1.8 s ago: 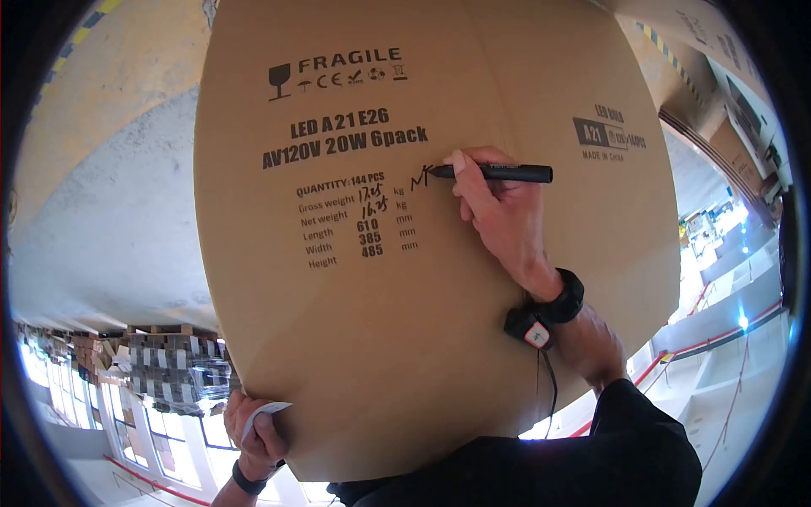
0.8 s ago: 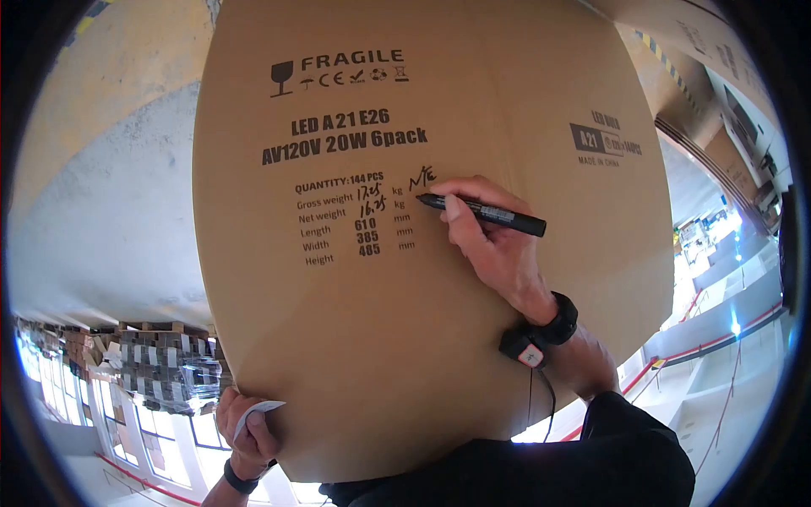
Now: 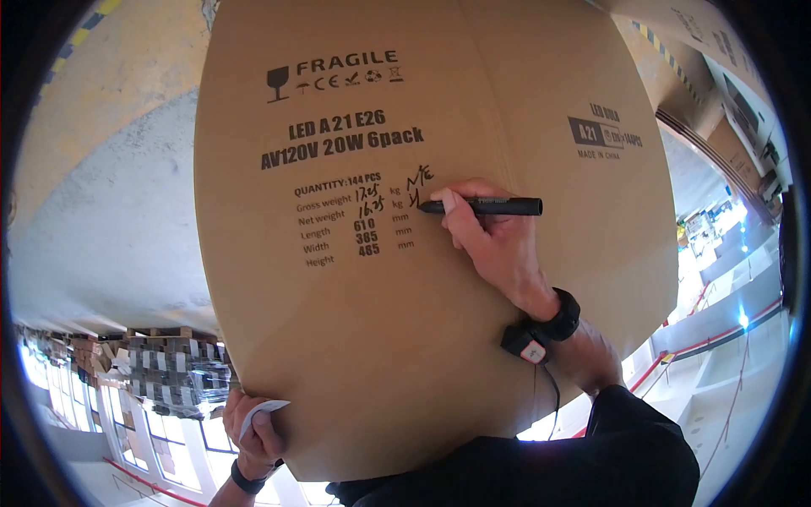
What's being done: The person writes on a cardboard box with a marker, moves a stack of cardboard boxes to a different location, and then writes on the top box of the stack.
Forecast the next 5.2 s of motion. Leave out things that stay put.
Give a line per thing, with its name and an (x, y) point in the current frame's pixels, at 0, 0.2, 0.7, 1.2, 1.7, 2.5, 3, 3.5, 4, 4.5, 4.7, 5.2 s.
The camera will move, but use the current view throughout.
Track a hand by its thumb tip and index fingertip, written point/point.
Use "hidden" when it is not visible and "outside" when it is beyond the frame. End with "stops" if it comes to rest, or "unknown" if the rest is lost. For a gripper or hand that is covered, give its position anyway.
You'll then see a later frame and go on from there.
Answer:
black marker: (482, 205) (480, 200) (488, 194) (487, 201) (496, 196) (498, 199) (487, 259) (481, 243) (475, 233) (480, 228) (481, 232) (485, 234)
right hand: (445, 197)/(440, 197) (445, 193)/(440, 198) (457, 184)/(449, 186) (453, 191)/(449, 200) (461, 185)/(458, 197) (465, 190)/(458, 194) (462, 247)/(452, 233) (454, 235)/(447, 222) (444, 227)/(439, 212) (450, 221)/(445, 211) (452, 224)/(446, 214) (453, 225)/(446, 219)

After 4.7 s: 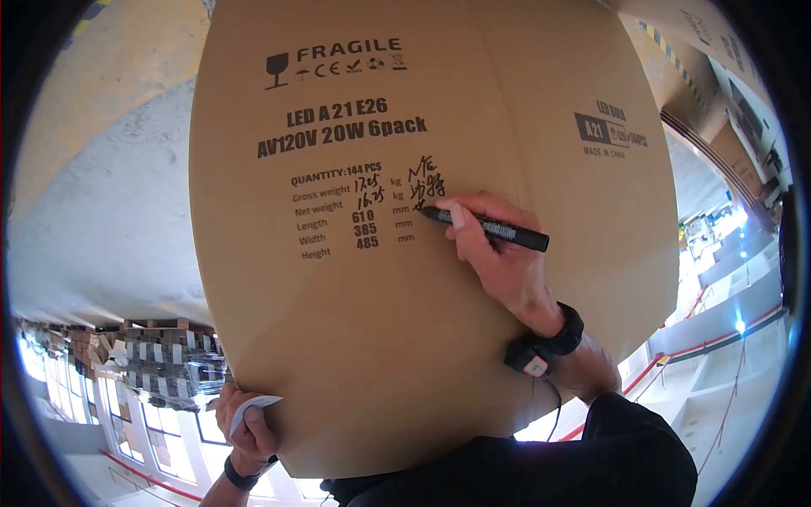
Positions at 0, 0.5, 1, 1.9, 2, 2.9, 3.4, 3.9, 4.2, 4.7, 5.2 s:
black marker: (485, 227) (489, 230) (493, 223) (502, 216) (507, 214) (508, 222) (514, 213) (517, 217) (522, 213) (522, 218) (494, 250)
right hand: (455, 218)/(449, 208) (456, 219)/(449, 212) (463, 211)/(456, 206) (475, 203)/(464, 202) (479, 199)/(467, 197) (479, 208)/(467, 208) (490, 195)/(476, 196) (490, 198)/(479, 198) (499, 194)/(484, 198) (499, 198)/(482, 202) (466, 241)/(457, 228)

